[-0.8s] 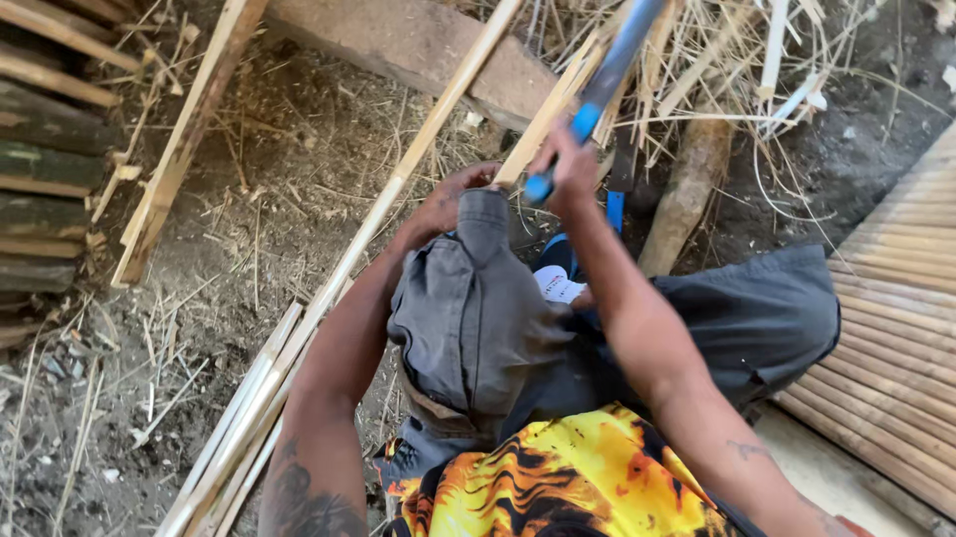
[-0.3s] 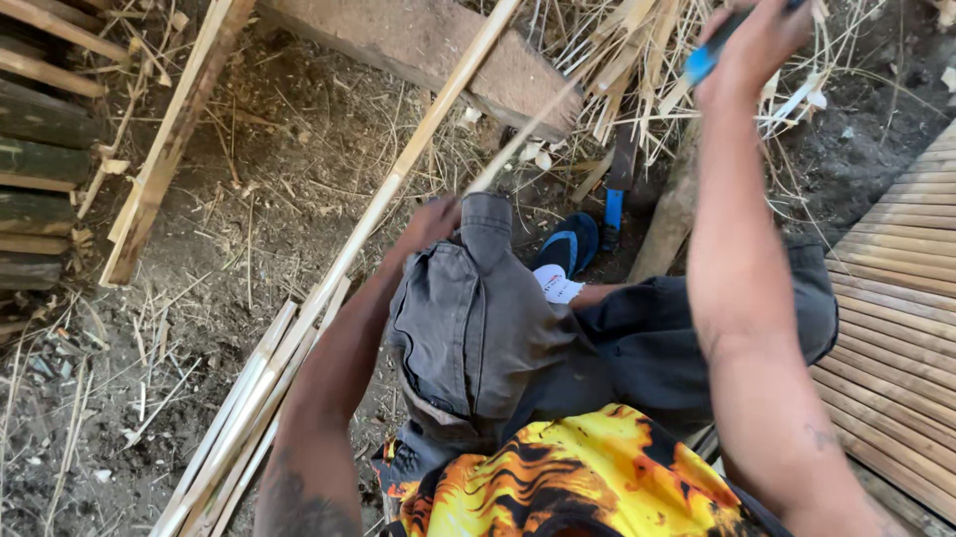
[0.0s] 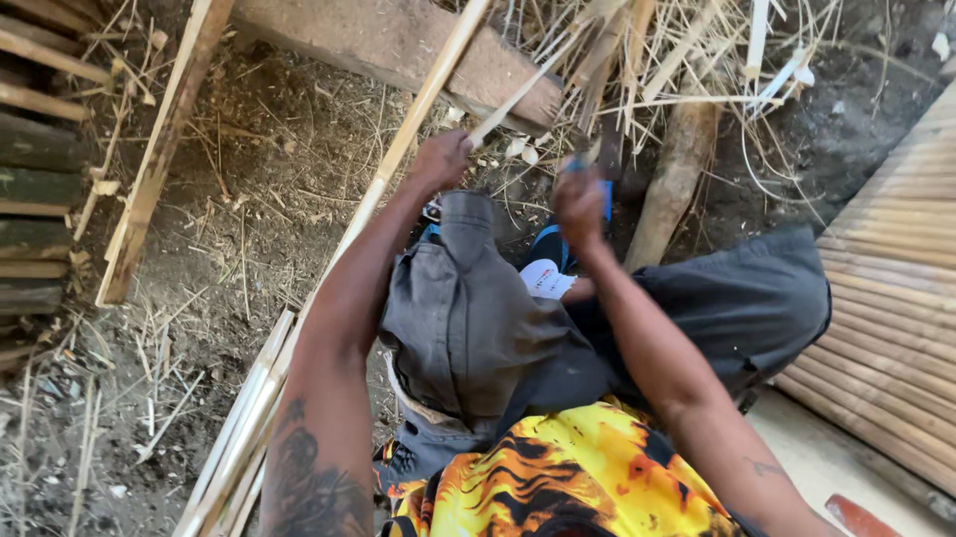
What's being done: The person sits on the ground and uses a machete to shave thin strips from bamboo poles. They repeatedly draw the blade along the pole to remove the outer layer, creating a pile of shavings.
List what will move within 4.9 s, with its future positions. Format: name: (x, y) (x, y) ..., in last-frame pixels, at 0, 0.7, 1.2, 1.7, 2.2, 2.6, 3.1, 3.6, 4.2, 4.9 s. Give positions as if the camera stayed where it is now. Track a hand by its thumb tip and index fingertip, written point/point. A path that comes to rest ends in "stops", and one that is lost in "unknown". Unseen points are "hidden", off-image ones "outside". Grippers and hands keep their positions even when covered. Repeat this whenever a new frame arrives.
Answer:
machete with blue handle: (587, 127) (537, 129) (548, 95) (512, 88) (478, 89) (540, 46) (674, 1) (504, 70) (534, 55) (416, 190)
long bamboo strip: (381, 179) (381, 179) (374, 206) (389, 180) (387, 178) (402, 187) (405, 193) (407, 179) (374, 216) (418, 161)
right hand: (569, 174)/(563, 177) (543, 203)/(536, 220) (565, 171)/(575, 160) (543, 147)/(567, 129) (533, 147)/(561, 136) (556, 124)/(575, 126) (669, 65)/(679, 77) (542, 151)/(566, 150) (614, 90)/(636, 93) (510, 211)/(522, 202)

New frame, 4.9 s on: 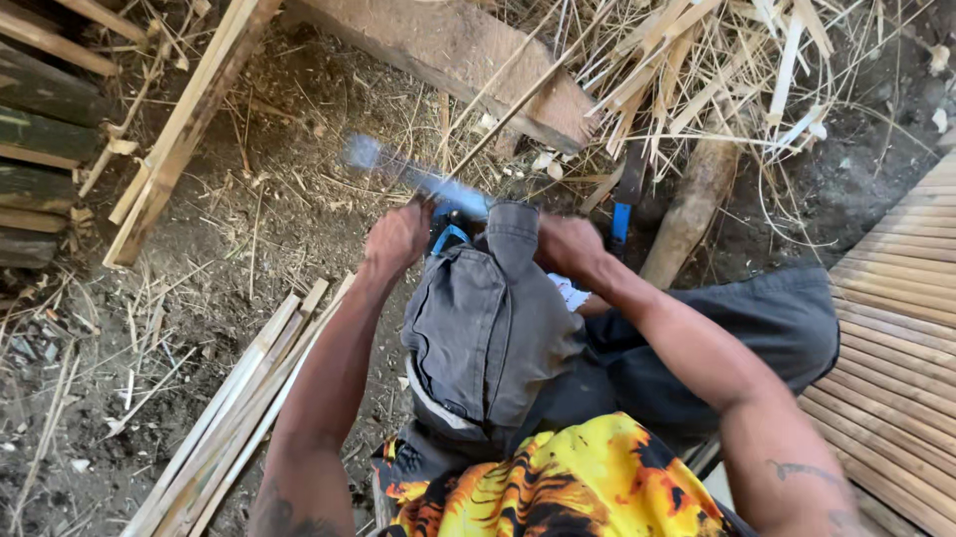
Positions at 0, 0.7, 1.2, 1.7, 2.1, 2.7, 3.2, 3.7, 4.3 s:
machete with blue handle: (445, 189) (547, 102) (707, 48) (743, 77) (456, 190) (485, 153) (549, 90) (655, 40) (562, 69)
long bamboo strip: (463, 164) (412, 197) (403, 228) (377, 240) (412, 208) (422, 198) (419, 218) (400, 221) (313, 241)
left hand: (426, 210)/(417, 219) (371, 254)/(366, 251) (346, 282)/(340, 286) (322, 294)/(320, 285) (371, 258)/(379, 241) (430, 207)/(421, 197) (397, 257)/(394, 258) (363, 268)/(354, 267) (324, 208)/(325, 204)
right hand: (538, 223)/(550, 216) (622, 166)/(635, 164) (704, 110)/(716, 129) (718, 138)/(728, 149) (550, 228)/(561, 217) (563, 209)/(577, 203) (611, 189)/(620, 188) (655, 92)/(678, 95) (588, 152)/(606, 143)

